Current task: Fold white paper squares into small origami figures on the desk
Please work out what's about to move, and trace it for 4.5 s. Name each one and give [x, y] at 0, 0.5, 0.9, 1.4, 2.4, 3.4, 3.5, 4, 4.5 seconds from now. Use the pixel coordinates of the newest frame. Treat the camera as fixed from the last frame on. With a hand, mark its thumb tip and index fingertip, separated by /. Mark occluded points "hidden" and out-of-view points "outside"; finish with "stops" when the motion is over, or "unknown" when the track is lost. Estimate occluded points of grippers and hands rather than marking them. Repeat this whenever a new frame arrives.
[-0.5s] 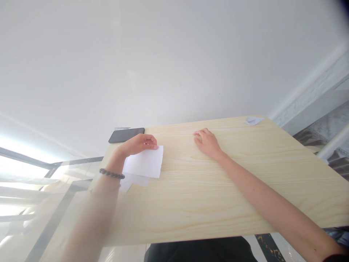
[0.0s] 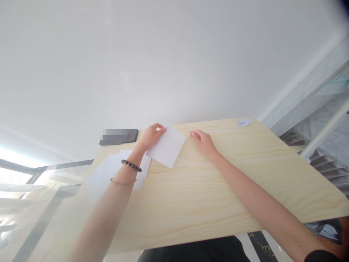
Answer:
white paper square: [167, 146] [172, 145] [180, 141] [182, 147] [180, 150] stops
left hand: [167, 129]/[165, 132] [163, 131]/[162, 134] [174, 142]/[173, 142] [161, 129]/[177, 139] [176, 142]/[177, 145] stops
right hand: [194, 134]/[190, 134] [185, 146]/[185, 145] [190, 141]/[190, 143] [195, 139]/[186, 135] [189, 143]/[185, 140] [189, 141]/[187, 142] stops

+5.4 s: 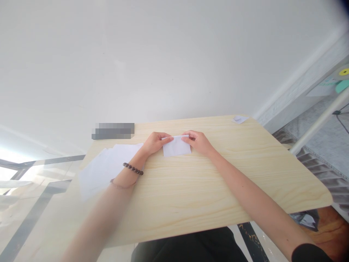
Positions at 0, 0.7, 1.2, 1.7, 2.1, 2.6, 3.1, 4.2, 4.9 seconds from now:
white paper square: [177, 146] [176, 147] [176, 149] [174, 148] [174, 146] [176, 150] [190, 144] [177, 148] [182, 146]
right hand: [184, 139]/[182, 138] [183, 140]/[181, 140] [178, 141]/[178, 142] [189, 142]/[189, 144] [186, 138]/[184, 138] [181, 140]/[179, 143] [194, 134]/[193, 139] [185, 139]/[190, 146] [188, 137]/[188, 142]

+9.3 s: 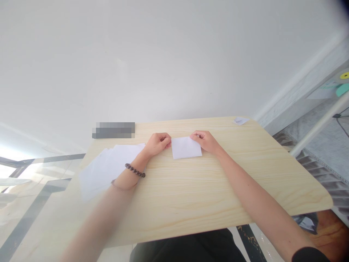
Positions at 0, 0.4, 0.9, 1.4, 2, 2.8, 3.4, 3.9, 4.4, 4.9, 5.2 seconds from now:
white paper square: [187, 147] [179, 152] [181, 149] [179, 147] [178, 147] [178, 147] [179, 147] [179, 148] [179, 147] [179, 147] [176, 149]
left hand: [169, 140]/[170, 145] [175, 142]/[175, 145] [174, 141]/[173, 143] [176, 145]/[179, 141] [174, 142]/[178, 138] [174, 142]/[178, 139] [179, 143]/[177, 140] [179, 143]/[177, 140] [179, 144]/[177, 140] [180, 144]/[177, 139] [179, 144]/[175, 140]
right hand: [191, 137]/[192, 142] [184, 142]/[183, 145] [190, 139]/[186, 140] [187, 141]/[183, 139] [187, 146]/[181, 144] [190, 145]/[182, 145] [189, 140]/[181, 141] [191, 140]/[187, 145] [188, 142]/[181, 142] [191, 142]/[187, 143] [186, 143]/[184, 140]

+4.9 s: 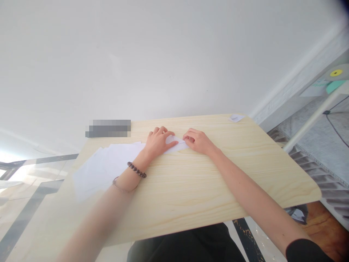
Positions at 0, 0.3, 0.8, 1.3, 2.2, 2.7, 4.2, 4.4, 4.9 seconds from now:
left hand: [177, 142]/[174, 137] [176, 142]/[172, 138] [175, 141]/[174, 140] [171, 138]/[172, 141] [174, 140]/[173, 143] [173, 139]/[171, 143] [172, 138]/[170, 143] [173, 141]/[172, 145] [168, 137]/[169, 143]

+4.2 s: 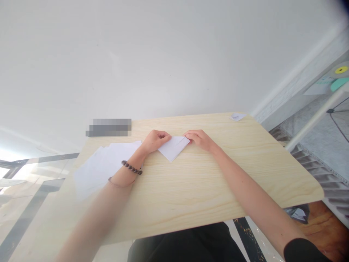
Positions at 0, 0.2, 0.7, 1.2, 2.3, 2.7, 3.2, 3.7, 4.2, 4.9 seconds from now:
white paper square: [173, 147] [174, 150] [177, 146] [174, 150] [179, 147] [173, 151] [177, 149] [179, 148] [178, 134] [178, 132]
left hand: [172, 138]/[171, 143] [173, 140]/[173, 144] [168, 137]/[170, 142] [174, 140]/[173, 144] [168, 138]/[169, 143] [176, 142]/[176, 144] [172, 141]/[175, 144] [173, 142]/[177, 142] [173, 140]/[177, 139] [179, 145]/[182, 138]
right hand: [188, 136]/[187, 143] [183, 141]/[185, 146] [186, 137]/[188, 143] [183, 142]/[185, 146] [186, 138]/[189, 143] [182, 142]/[182, 146] [185, 140]/[185, 144] [187, 135]/[186, 140] [184, 138]/[181, 136] [187, 132]/[187, 133]

